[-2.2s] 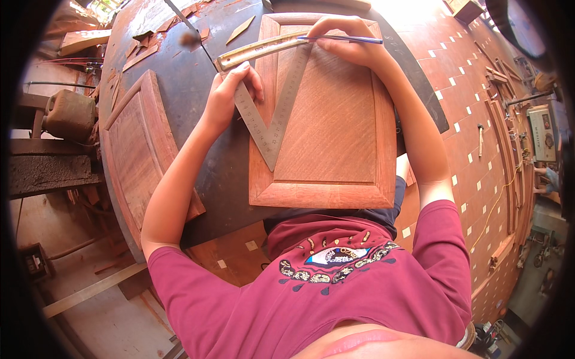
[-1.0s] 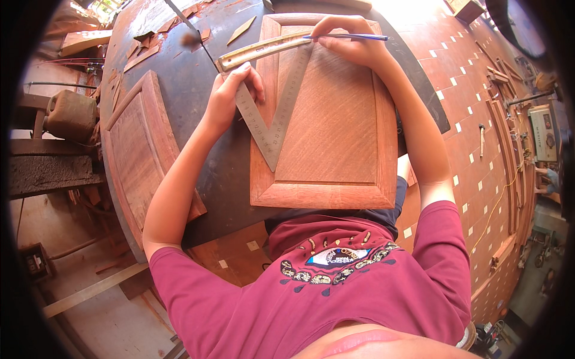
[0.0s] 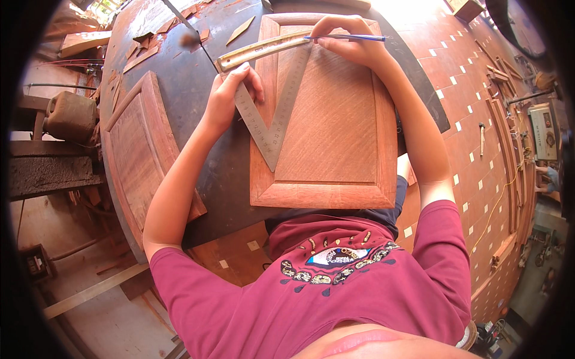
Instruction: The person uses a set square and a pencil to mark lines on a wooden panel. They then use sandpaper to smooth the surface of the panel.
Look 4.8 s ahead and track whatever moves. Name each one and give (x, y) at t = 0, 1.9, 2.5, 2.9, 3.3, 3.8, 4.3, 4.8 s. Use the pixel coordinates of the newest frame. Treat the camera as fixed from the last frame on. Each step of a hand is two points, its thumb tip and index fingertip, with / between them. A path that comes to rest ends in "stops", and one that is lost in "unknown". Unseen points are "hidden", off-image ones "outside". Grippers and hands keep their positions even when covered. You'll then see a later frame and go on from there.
right hand: (321, 40)/(314, 36) (327, 39)/(321, 38) (325, 44)/(320, 42) (324, 43)/(317, 41) (325, 43)/(319, 43) (327, 45)/(320, 44) (328, 45)/(320, 44) (329, 29)/(324, 27)

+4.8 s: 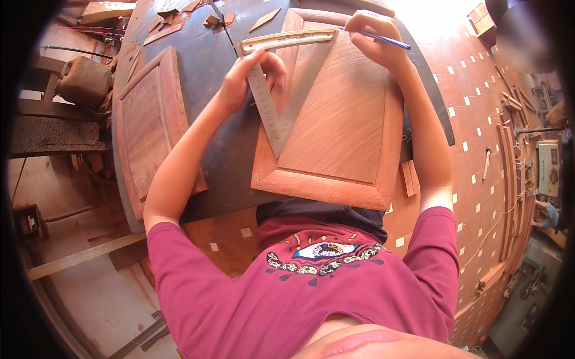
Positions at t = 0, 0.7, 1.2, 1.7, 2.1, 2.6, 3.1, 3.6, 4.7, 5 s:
metal triangular set square: (299, 91) (299, 84) (283, 90) (287, 86) (298, 85) (292, 87) (285, 86) (285, 92) stops
blue pen: (377, 37) (403, 26) (379, 23) (374, 25) (360, 27) (360, 25) (359, 27) stops
left hand: (265, 51)/(283, 74) (278, 85)/(287, 42) (285, 93)/(299, 33) (301, 102)/(302, 41) (310, 105)/(306, 52) (301, 100)/(312, 84) (294, 98)/(306, 86) (272, 74)/(288, 77) (276, 75)/(294, 71) (283, 84)/(294, 78)
right hand: (353, 33)/(348, 30) (378, 15)/(375, 8) (354, 8)/(350, 5) (348, 10)/(344, 7) (338, 15)/(337, 12) (340, 16)/(339, 13) (337, 21)/(335, 19) stops

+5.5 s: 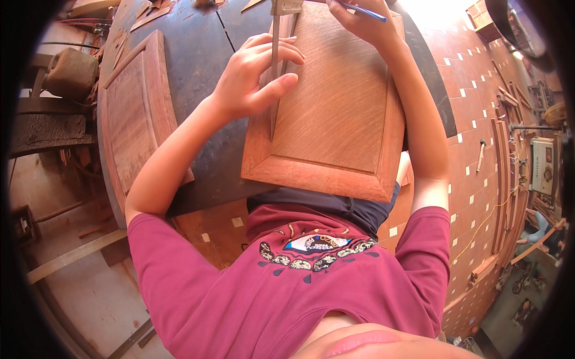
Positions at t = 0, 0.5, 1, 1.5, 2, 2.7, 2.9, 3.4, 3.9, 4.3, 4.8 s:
metal triangular set square: (277, 72) (277, 72) (277, 73) (277, 74) (282, 68) (291, 72) (297, 73) stops
blue pen: (360, 10) (359, 9) (360, 9) (361, 10) (373, 12) (353, 9) (349, 11) (349, 10) (347, 13) (346, 19) (348, 22)
left hand: (295, 78)/(298, 63) (250, 50)/(273, 52) (249, 50)/(273, 54) (242, 43)/(274, 49) (235, 42)/(269, 42) (256, 53)/(284, 40) (260, 55)/(289, 41) (260, 50)/(285, 50) stops
right hand: (332, 2)/outside (331, 2)/outside (332, 2)/(332, 1) (332, 2)/(332, 0) (332, 1)/outside (321, 13)/(324, 10) (322, 19)/(326, 18) (322, 18)/(323, 15) (317, 15)/(317, 13) (318, 20)/(319, 18) (322, 14)/(319, 10)

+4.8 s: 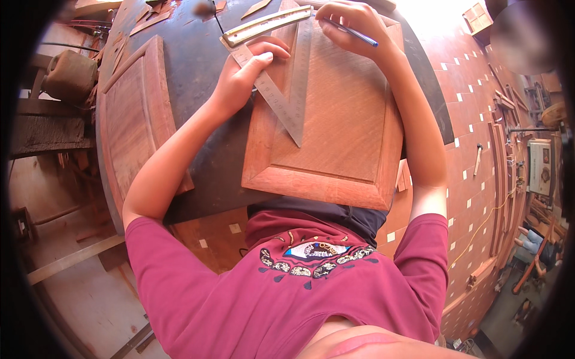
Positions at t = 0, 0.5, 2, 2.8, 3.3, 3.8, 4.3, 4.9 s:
metal triangular set square: (299, 77) (301, 76) (299, 76) (299, 76) (299, 75) (298, 76) (318, 101) (344, 156)
blue pen: (349, 31) (355, 31) (345, 30) (345, 28) (345, 28) (340, 24) (337, 42) (400, 100)
framed wooden panel: (331, 99) (331, 99) (331, 99) (331, 99) (331, 99) (331, 99) (331, 99) (344, 94)
left hand: (265, 58)/(284, 60) (266, 59)/(283, 61) (265, 56)/(282, 64) (264, 56)/(281, 64) (265, 57)/(281, 63) (268, 56)/(286, 59) (288, 88)/(295, 72) (319, 160)/(321, 132)
right hand: (324, 22)/(320, 18) (329, 15)/(319, 5) (322, 24)/(315, 15) (322, 24)/(315, 17) (322, 24)/(315, 15) (317, 25)/(311, 9) (313, 49)/(329, 23) (384, 98)/(411, 85)

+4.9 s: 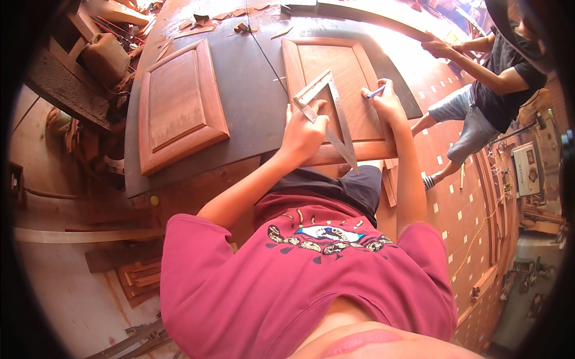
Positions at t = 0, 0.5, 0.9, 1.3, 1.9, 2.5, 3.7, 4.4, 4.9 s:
metal triangular set square: (341, 118) (357, 159) (400, 137) (415, 112) (417, 82) (378, 96) (434, 170) (410, 201) (416, 165)
blue pen: (376, 92) (400, 127) (431, 110) (437, 102) (419, 57) (431, 40) (465, 145) hidden hidden
framed wooden panel: (336, 92) (337, 101) (360, 94) (370, 90) (377, 71) (388, 60) (456, 150) (465, 183) (465, 143)
left hand: (325, 118)/(324, 106) (339, 159)/(350, 142) (383, 140)/(383, 120) (398, 112)/(405, 110) (400, 81)/(403, 75) (355, 103)/(358, 91) (430, 182)/(423, 174) (404, 206)/(399, 203) (416, 160)/(413, 162)
right hand: (364, 90)/(382, 83) (388, 118)/(407, 127) (414, 101)/(427, 112) (419, 92)/(434, 100) (416, 64)/(415, 77) (422, 47)/(423, 54) (463, 151)/(465, 155) (474, 179)/(473, 184) (468, 131)/(468, 135)

